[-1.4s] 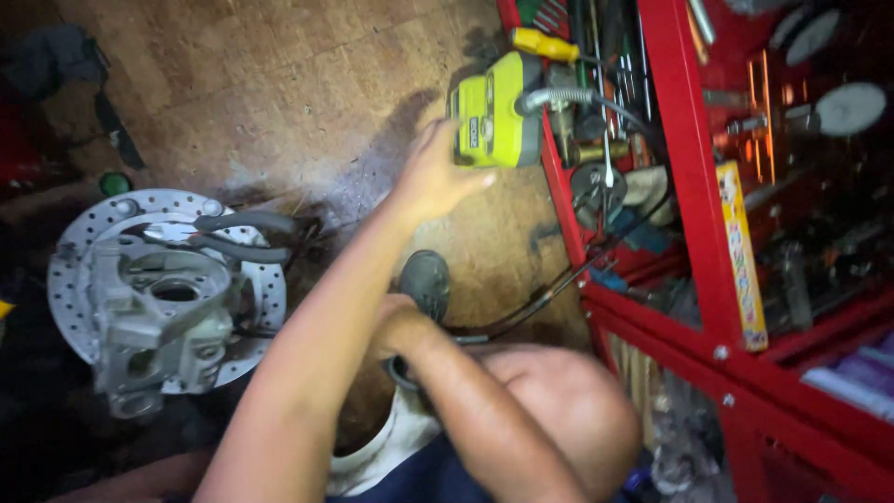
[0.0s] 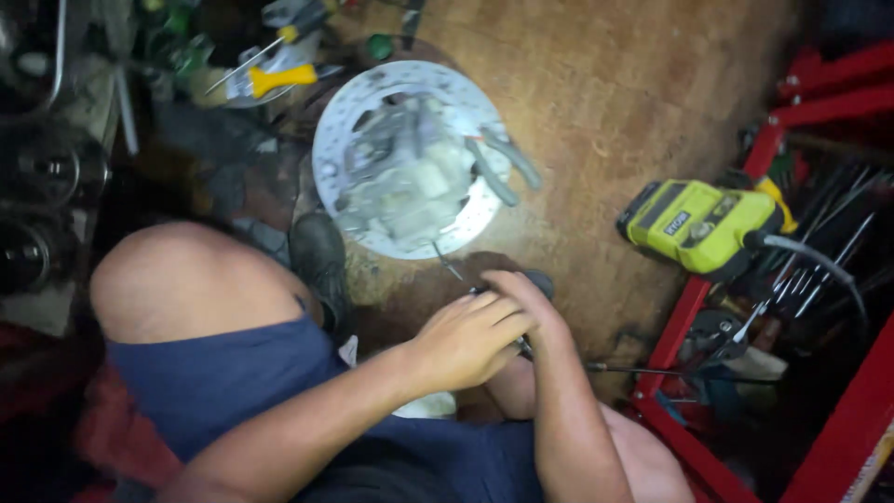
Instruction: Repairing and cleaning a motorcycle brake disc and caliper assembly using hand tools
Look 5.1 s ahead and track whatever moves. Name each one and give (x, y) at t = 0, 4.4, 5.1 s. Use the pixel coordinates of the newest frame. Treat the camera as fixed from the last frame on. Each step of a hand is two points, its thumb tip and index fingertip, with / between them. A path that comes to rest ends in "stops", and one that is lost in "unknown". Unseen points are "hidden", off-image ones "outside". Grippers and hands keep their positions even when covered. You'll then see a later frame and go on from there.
rotary tool flex-shaft handpiece: (520, 340) (324, 340) (452, 261)
screwdriver with black and yellow handle: (277, 43) (310, 10) (462, 139)
left hand: (521, 353)/(539, 320) (337, 333)/(352, 318) (470, 247)/(458, 258)
right hand: (482, 290)/(484, 296) (308, 14)/(316, 8) (464, 150)/(464, 136)

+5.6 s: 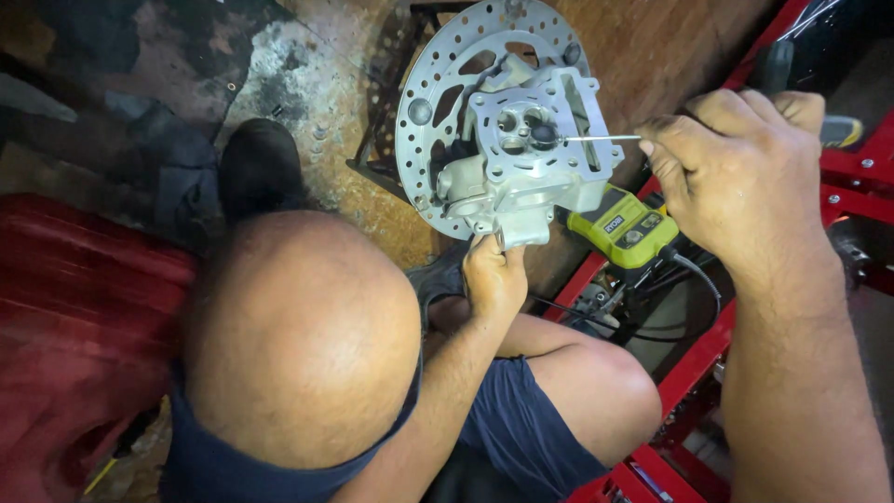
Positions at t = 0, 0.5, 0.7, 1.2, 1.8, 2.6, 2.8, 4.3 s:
screwdriver with black and yellow handle: (664, 137) (637, 125) (638, 123) (633, 124) (637, 125) (646, 123) (640, 120) (626, 113)
left hand: (517, 238)/(513, 240) (517, 251)/(517, 243) (516, 250)/(513, 237) (519, 251)/(514, 241) (520, 257)/(516, 242) (519, 253)/(515, 238) (523, 244)/(514, 233) (531, 246)/(517, 241)
right hand: (656, 140)/(663, 147) (641, 110)/(649, 137) (635, 107)/(639, 132) (621, 107)/(630, 126) (629, 111)/(640, 124) (652, 108)/(642, 112) (635, 100)/(640, 110) (632, 86)/(618, 94)

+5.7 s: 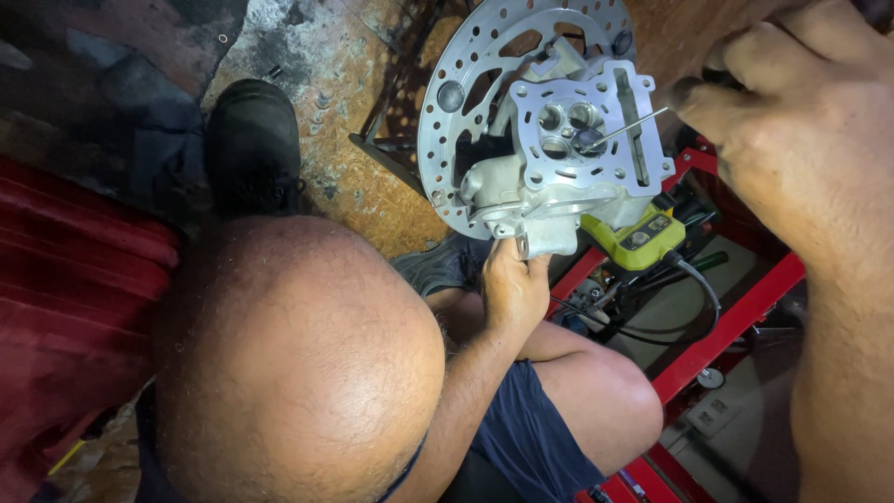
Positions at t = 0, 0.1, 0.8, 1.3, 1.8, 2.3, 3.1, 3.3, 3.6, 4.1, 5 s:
screwdriver with black and yellow handle: (676, 106) (682, 107) (683, 104) (666, 113) (667, 119) (693, 110) (662, 54) (640, 6) outside outside outside
left hand: (546, 245)/(531, 235) (547, 245)/(531, 241) (548, 245)/(533, 237) (548, 245)/(534, 235) (549, 245)/(535, 230) (545, 244)/(536, 234) (544, 247)/(529, 252) (530, 249)/(530, 259) (530, 252)/(527, 258) (532, 255)/(538, 247) (510, 251)/(519, 251)
right hand: (715, 83)/(690, 86) (727, 83)/(706, 97) (707, 88)/(674, 83) (689, 92)/(676, 97) (700, 98)/(673, 109) (738, 96)/(684, 80) (703, 55)/(674, 45) (667, 21)/outside outside outside (701, 234)/(734, 221)

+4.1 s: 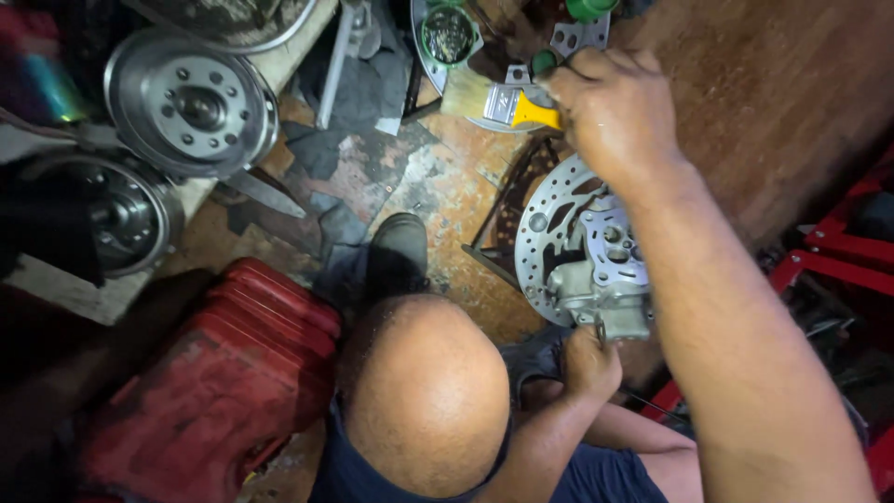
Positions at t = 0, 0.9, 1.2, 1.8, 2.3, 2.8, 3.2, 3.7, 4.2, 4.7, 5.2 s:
rotary tool flex-shaft handpiece: hidden (579, 343) (606, 360) (572, 351) (590, 371) (586, 368) (587, 370) (606, 378) (585, 363) stops
screwdriver with black and yellow handle: (548, 87) (591, 120) (591, 120) (591, 120) (591, 120) (591, 120) (591, 120) (591, 120) hidden hidden hidden
left hand: (616, 341)/(623, 335) (596, 338)/(605, 339) (591, 332)/(594, 341) (572, 353)/(570, 342) (595, 375)/(590, 366) (595, 376)/(588, 363) (596, 376)/(590, 368) (605, 368)/(591, 366) (581, 390)/(567, 385) (581, 409)/(565, 375) (632, 307)/(642, 247)
right hand: (559, 99)/(545, 87) (772, 321)/(803, 310) (704, 373)/(712, 364) (789, 357)/(818, 356) (775, 317)/(794, 327) (751, 314)/(781, 332) (751, 308)/(797, 326) (618, 371)/(614, 342) (579, 366)/(579, 351) (585, 368)/(585, 359) (583, 368)/(589, 362)

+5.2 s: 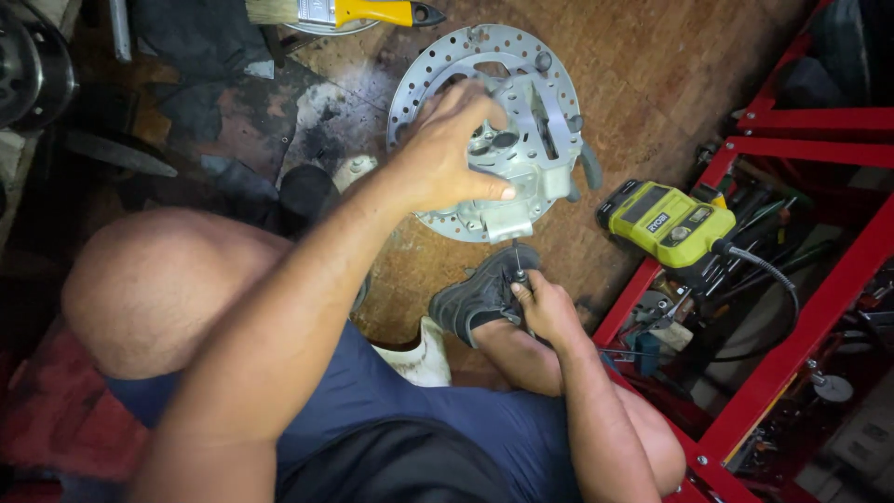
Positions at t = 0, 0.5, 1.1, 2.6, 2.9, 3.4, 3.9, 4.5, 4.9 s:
dark round engine valve: (504, 140) hidden hidden (482, 102) (478, 97) (485, 108) (482, 106) (486, 105) (491, 108)

